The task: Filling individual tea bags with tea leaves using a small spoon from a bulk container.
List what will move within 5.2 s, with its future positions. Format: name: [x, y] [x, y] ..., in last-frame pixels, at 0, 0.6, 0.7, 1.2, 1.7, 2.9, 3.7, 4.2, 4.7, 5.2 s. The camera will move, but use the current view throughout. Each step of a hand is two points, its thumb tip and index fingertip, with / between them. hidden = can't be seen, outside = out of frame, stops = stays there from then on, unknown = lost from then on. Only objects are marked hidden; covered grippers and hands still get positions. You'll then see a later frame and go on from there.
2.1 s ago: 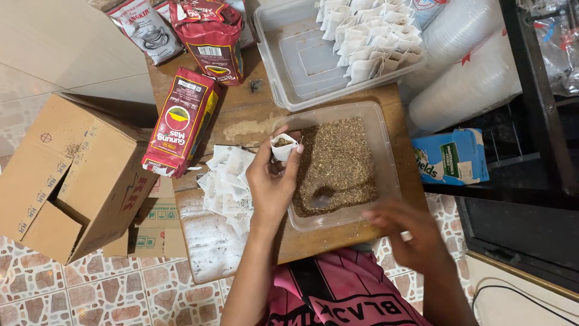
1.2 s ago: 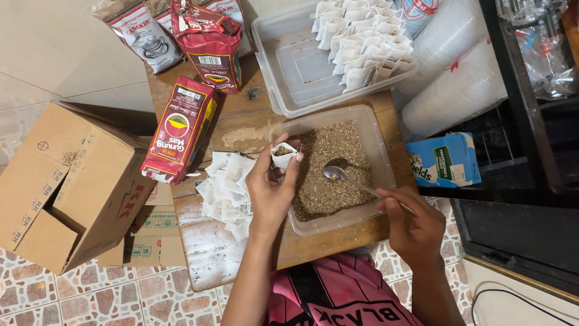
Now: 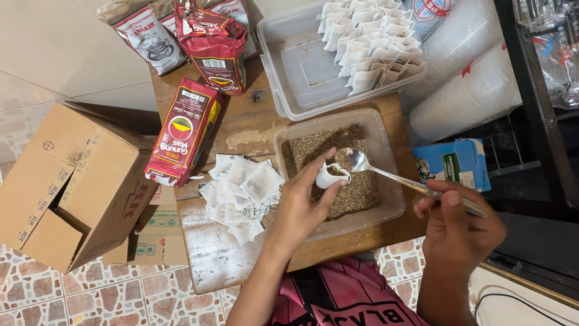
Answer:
long metal spoon: [409, 183] [425, 187] [422, 192] [388, 198] [385, 201] [389, 198] stops
white paper tea bag: [332, 176] [330, 176] [330, 176] [332, 178] [335, 183] [355, 187] [357, 185] [343, 186] stops
left hand: [345, 185]/[333, 149] [338, 185]/[330, 148] [338, 187]/[330, 149] [336, 184]/[338, 166] [338, 192]/[344, 165] [339, 193]/[343, 185] [342, 188]/[343, 183] [353, 196]/[348, 179] stops
right hand: [446, 192]/[436, 184] [467, 197]/[453, 190] [455, 195]/[444, 195] [419, 205]/[410, 215] [405, 204]/[419, 199] [371, 192]/[368, 192] [350, 203]/[362, 167] [361, 187]/[361, 179] stops

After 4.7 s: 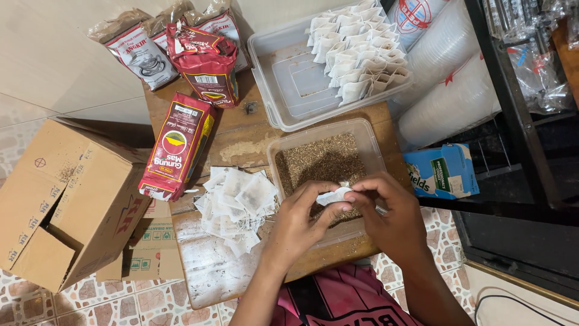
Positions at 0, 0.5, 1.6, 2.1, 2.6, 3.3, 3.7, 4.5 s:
white paper tea bag: [334, 196] [334, 196] [337, 195] [337, 196] [348, 202] [359, 170] [353, 177] [349, 194]
left hand: [345, 207]/[337, 187] [346, 206]/[338, 187] [345, 206]/[340, 188] [343, 205]/[341, 188] [247, 184]/[256, 170] [253, 180]/[262, 170] stops
right hand: [352, 194]/[352, 191] [351, 193]/[351, 188] [356, 192]/[353, 192] [357, 195]/[352, 191] [373, 191]/[372, 190] [371, 175]/[373, 170] [372, 181]/[372, 176] [368, 189]/[370, 182]

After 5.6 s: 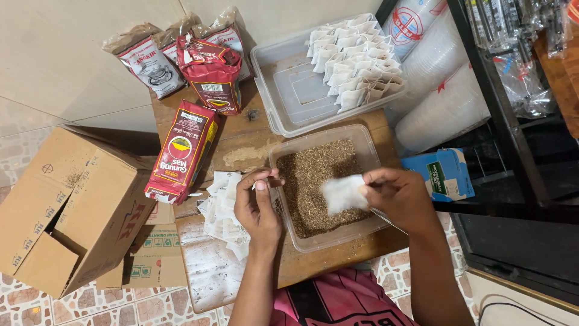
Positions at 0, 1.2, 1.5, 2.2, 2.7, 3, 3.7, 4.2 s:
long metal spoon: [378, 214] [378, 214] [378, 214] [378, 214] [378, 214] [378, 214] [374, 196] [386, 187]
white paper tea bag: [345, 194] [360, 177] [362, 203] [352, 204] [341, 200] [339, 197] [306, 181] [311, 185]
left hand: [258, 183]/[267, 174] [295, 189]/[315, 179] [286, 191]/[300, 170] [290, 186]/[303, 173] [355, 233]/[346, 180] [341, 208]/[343, 184] [314, 190]/[301, 164] [316, 193]/[305, 168]
right hand: [364, 192]/[364, 183] [368, 184]/[370, 174] [367, 196]/[369, 186] [372, 200]/[372, 193] [354, 206]/[354, 197] [348, 206]/[351, 190] [385, 210]/[397, 200] [414, 187]/[395, 185]

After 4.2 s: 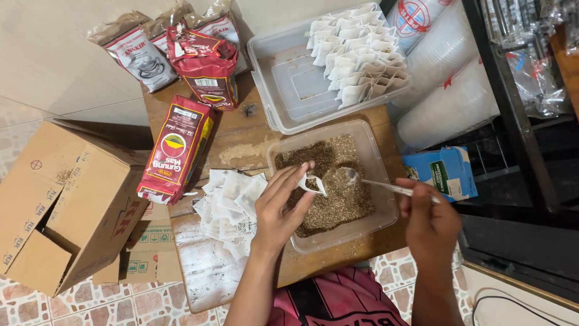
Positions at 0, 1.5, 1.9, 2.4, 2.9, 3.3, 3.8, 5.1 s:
long metal spoon: [391, 187] [377, 186] [380, 204] [373, 204] [390, 220] stops
white paper tea bag: [312, 185] [312, 181] [317, 187] [323, 191] [333, 197] [348, 201] [355, 200] [346, 203]
left hand: [318, 193]/[307, 167] [318, 189]/[308, 165] [322, 194]/[313, 173] [339, 204]/[324, 185] [335, 204]/[332, 186] [341, 209]/[340, 192] [342, 204]/[346, 197] [358, 214]/[352, 195]
right hand: [419, 187]/[398, 184] [404, 187]/[389, 187] [401, 205]/[397, 206] [395, 213]/[399, 208] [383, 210]/[395, 193] [369, 200]/[366, 203] [373, 199]/[372, 197] [362, 202]/[359, 195]

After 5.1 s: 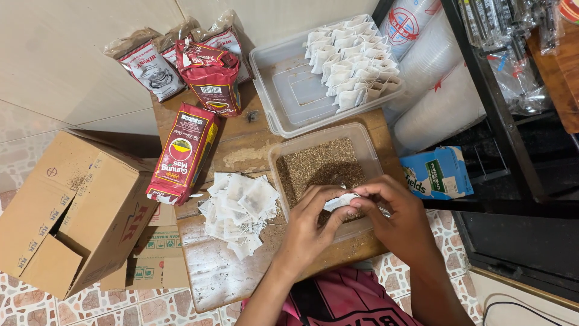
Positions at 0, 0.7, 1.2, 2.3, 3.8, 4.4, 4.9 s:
white paper tea bag: [341, 202] [335, 201] [334, 203] [350, 194] [353, 177] [347, 188] [336, 202]
left hand: [352, 211]/[346, 194] [345, 207]/[342, 191] [345, 210]/[344, 194] [255, 177]/[266, 168] [259, 177]/[269, 168] [287, 190]/[287, 170] [344, 211]/[337, 189]
right hand: [356, 201]/[354, 194] [358, 199]/[353, 195] [354, 203]/[350, 200] [371, 187]/[368, 183] [371, 181]/[370, 176] [365, 191]/[363, 186] [356, 210]/[355, 196]

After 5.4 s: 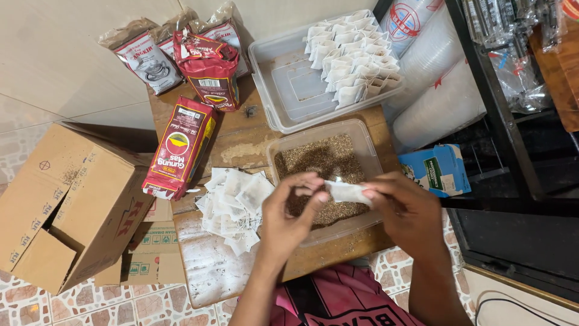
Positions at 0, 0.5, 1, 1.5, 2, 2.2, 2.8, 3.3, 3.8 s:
white paper tea bag: [347, 192] [357, 177] [358, 191] [355, 175] [337, 193] [338, 201] [374, 118] [354, 98] [351, 101]
left hand: [326, 200]/[317, 177] [262, 175]/[269, 165] [268, 177]/[275, 166] [276, 179]/[286, 166] [343, 223]/[326, 170] [348, 212]/[345, 181] [337, 196]/[320, 165] [293, 177]/[287, 159] [291, 175]/[286, 157]
right hand: [369, 191]/[363, 190] [375, 168]/[372, 169] [372, 180]/[372, 179] [368, 171]/[365, 169] [360, 187]/[352, 183] [350, 195]/[341, 190] [383, 122]/[382, 116] [362, 95]/[356, 92] [358, 99]/[351, 98]

